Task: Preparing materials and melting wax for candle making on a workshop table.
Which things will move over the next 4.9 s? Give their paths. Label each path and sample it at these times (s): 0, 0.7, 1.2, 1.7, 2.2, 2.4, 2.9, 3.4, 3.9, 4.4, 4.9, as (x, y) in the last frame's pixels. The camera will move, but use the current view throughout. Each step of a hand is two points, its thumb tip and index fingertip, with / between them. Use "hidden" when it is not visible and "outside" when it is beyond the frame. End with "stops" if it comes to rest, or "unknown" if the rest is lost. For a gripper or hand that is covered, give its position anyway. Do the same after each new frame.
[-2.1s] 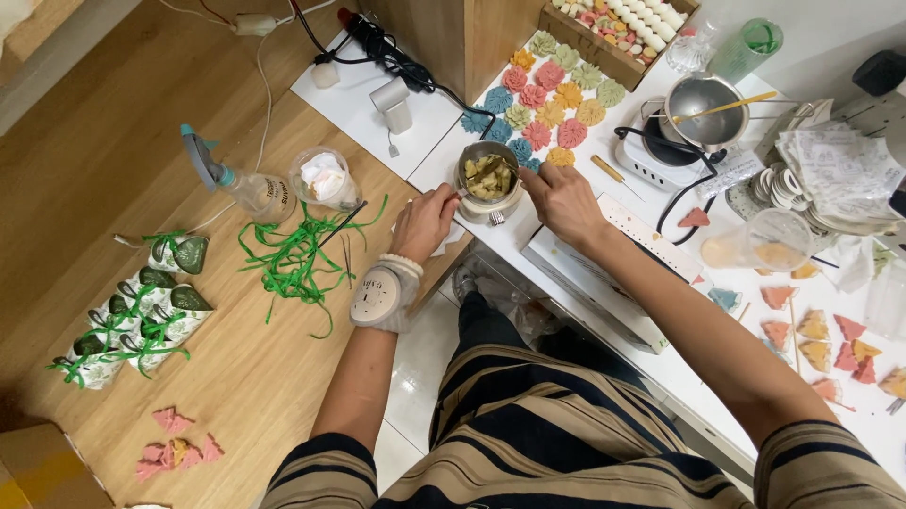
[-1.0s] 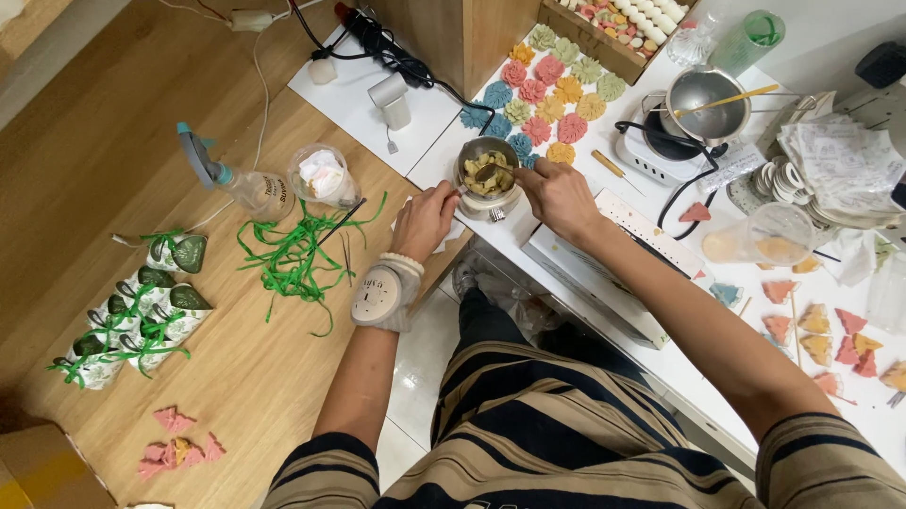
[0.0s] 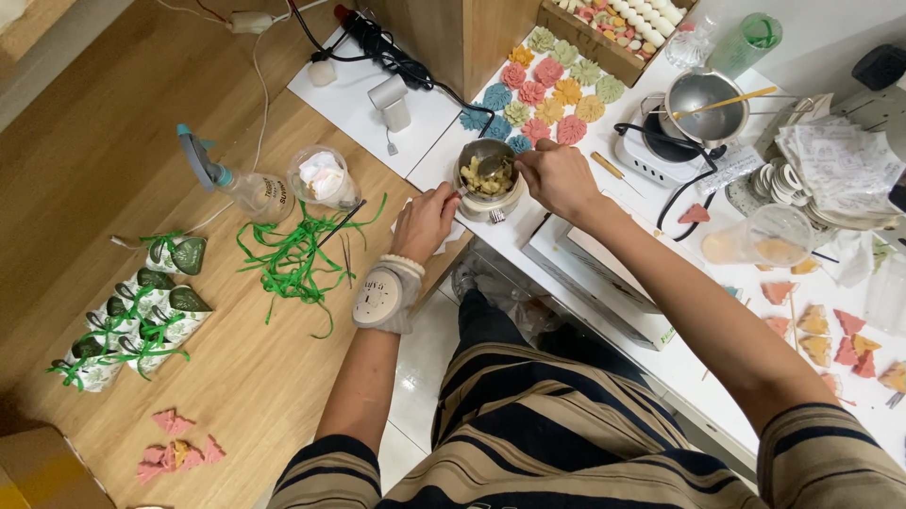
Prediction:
silver metal spoon: (504, 161) (492, 164) (510, 171) (509, 169) (507, 167) (516, 175) (510, 163) (518, 161) (501, 158) (512, 152) (517, 164)
right hand: (522, 165)/(522, 164) (497, 170)/(492, 158) (524, 182)/(523, 175) (502, 168)/(493, 151) (524, 176)/(518, 150) (536, 177)/(534, 162) (519, 152)/(517, 162) (535, 148)/(538, 158) (517, 146)/(518, 156) (528, 141)/(529, 149) (544, 151)/(537, 158)

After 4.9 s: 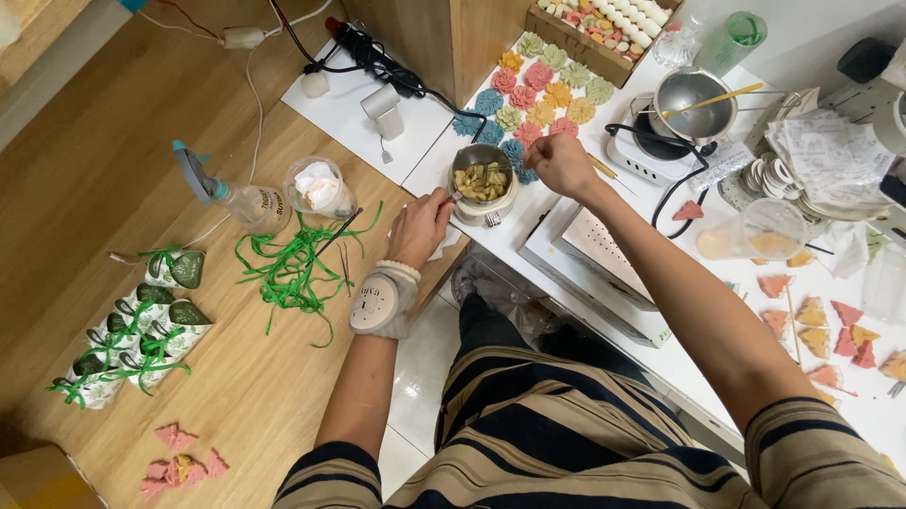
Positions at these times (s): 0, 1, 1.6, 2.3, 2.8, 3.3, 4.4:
silver metal spoon: (510, 167) (507, 162) (509, 174) (503, 162) (517, 179) (701, 120) (687, 105)
right hand: (536, 153)/(529, 161) (524, 148)/(527, 157) (533, 163)/(530, 162) (522, 150)/(521, 151) (542, 171)/(538, 183) (723, 126)/(725, 121) (730, 88)/(724, 74)

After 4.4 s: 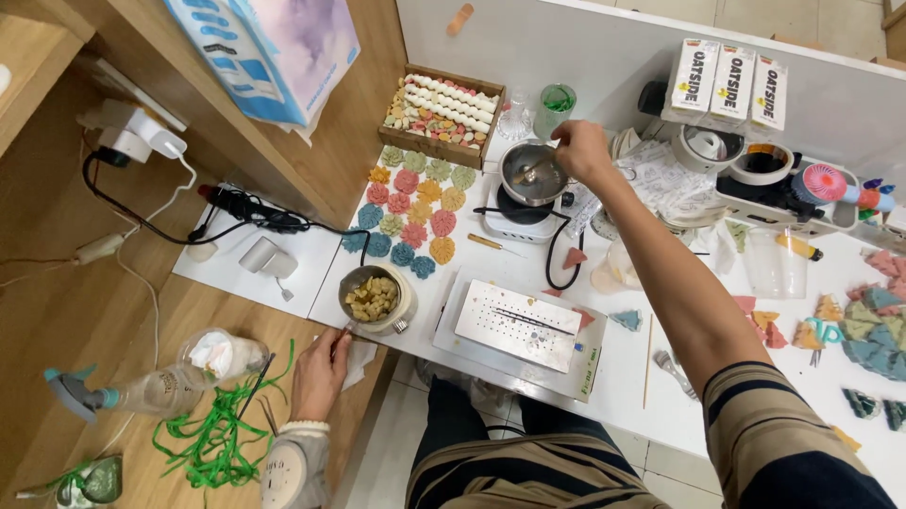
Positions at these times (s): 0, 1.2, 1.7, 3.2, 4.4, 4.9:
long gold spoon: (539, 161) (388, 267) (398, 267) (378, 266) (368, 279) (370, 273)
right hand: (563, 147)/(555, 137) (400, 273)/(394, 268) (425, 276)/(426, 273) (394, 260)/(396, 257) (388, 282)/(394, 279) (384, 264)/(388, 263)

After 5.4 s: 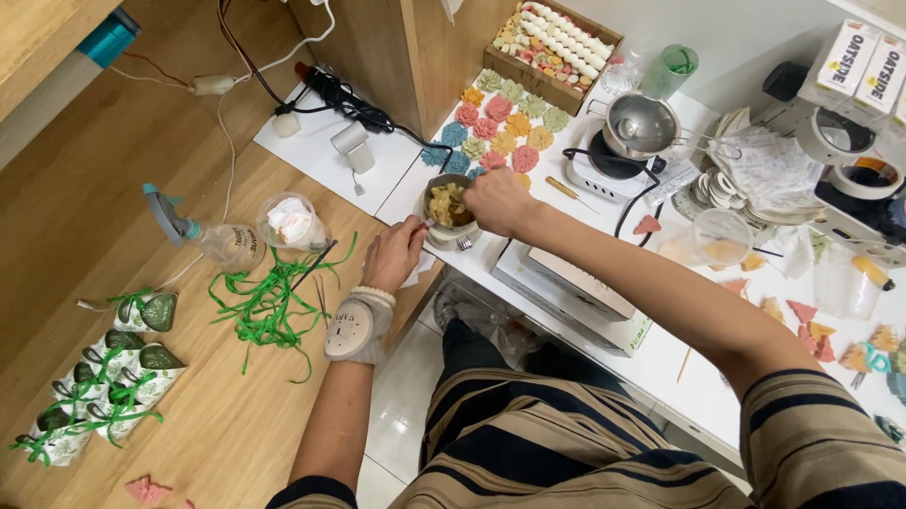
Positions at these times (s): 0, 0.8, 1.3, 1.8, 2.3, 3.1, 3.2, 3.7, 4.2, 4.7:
long gold spoon: (460, 206) (470, 195) (452, 184) (468, 195) (454, 185) (458, 185) (465, 188) (462, 195) (458, 202) (461, 193)
right hand: (485, 207)/(489, 209) (496, 196)/(497, 192) (469, 178)/(468, 174) (487, 191)/(489, 186) (472, 175)/(475, 173) (473, 187)/(480, 176) (481, 183)/(489, 174) (468, 188)/(469, 183) (474, 192)/(477, 191) (477, 181)/(482, 179)

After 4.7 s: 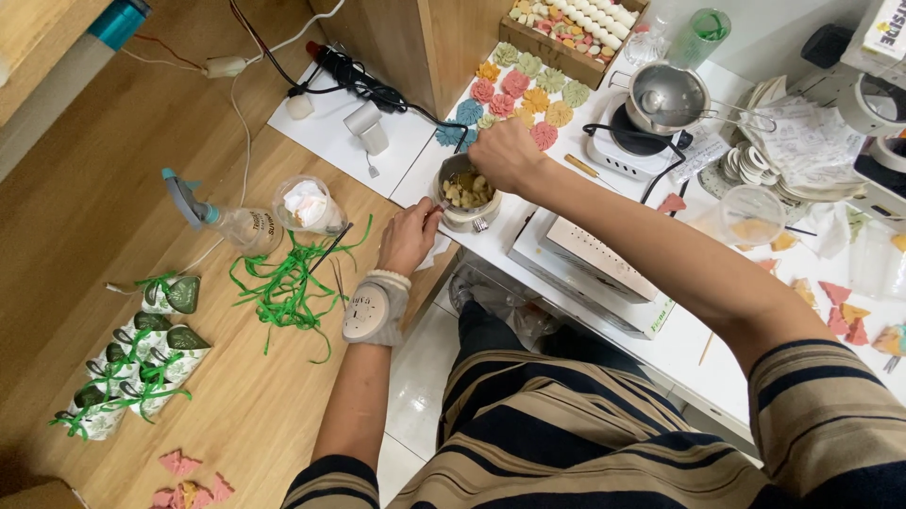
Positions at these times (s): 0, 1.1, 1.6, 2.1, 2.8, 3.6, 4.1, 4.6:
long gold spoon: (474, 175) hidden (473, 180) (470, 171) (467, 168) (473, 178) (481, 186) (488, 195)
right hand: (491, 163)/(496, 161) (480, 182)/(475, 173) (493, 175)/(494, 169) (490, 160)/(491, 158) (486, 162)/(486, 160) (491, 164)/(495, 165) (469, 179)/(466, 169) (502, 199)/(500, 197)

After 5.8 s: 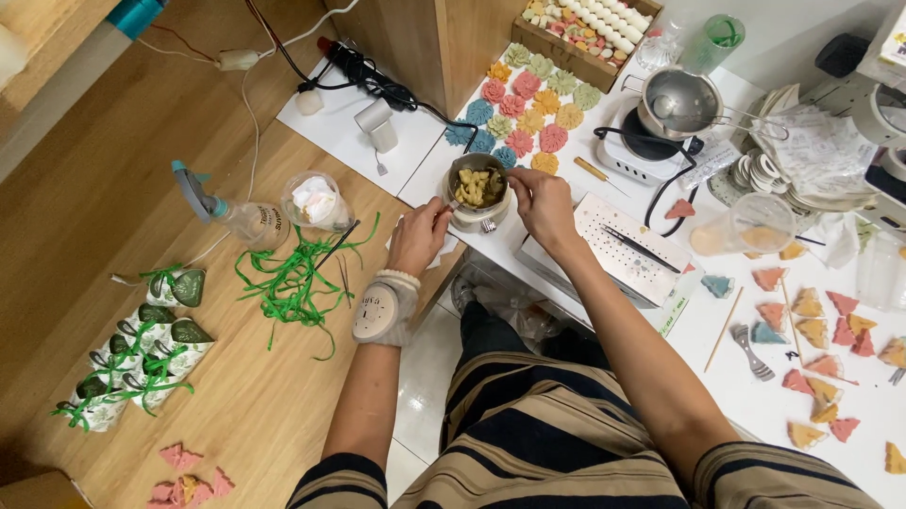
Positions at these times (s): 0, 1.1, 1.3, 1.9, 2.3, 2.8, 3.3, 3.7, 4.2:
small metal melting pot with wax chunks: (476, 182) (418, 166) (421, 172) (477, 180) stops
long gold spoon: (503, 174) (517, 128) (516, 132) (523, 168) (506, 185) (506, 174) (487, 187) (504, 184) (494, 177)
left hand: (449, 212)/(440, 214) (383, 205)/(375, 209) (388, 210)/(381, 214) (448, 208)/(438, 204) stops
right hand: (515, 178)/(510, 172) (555, 122)/(540, 122) (551, 127)/(536, 126) (534, 167)/(528, 163) (517, 182)/(512, 182) (516, 171)/(513, 169) (494, 193)/(487, 185) (514, 186)/(512, 186) (503, 186)/(498, 179)

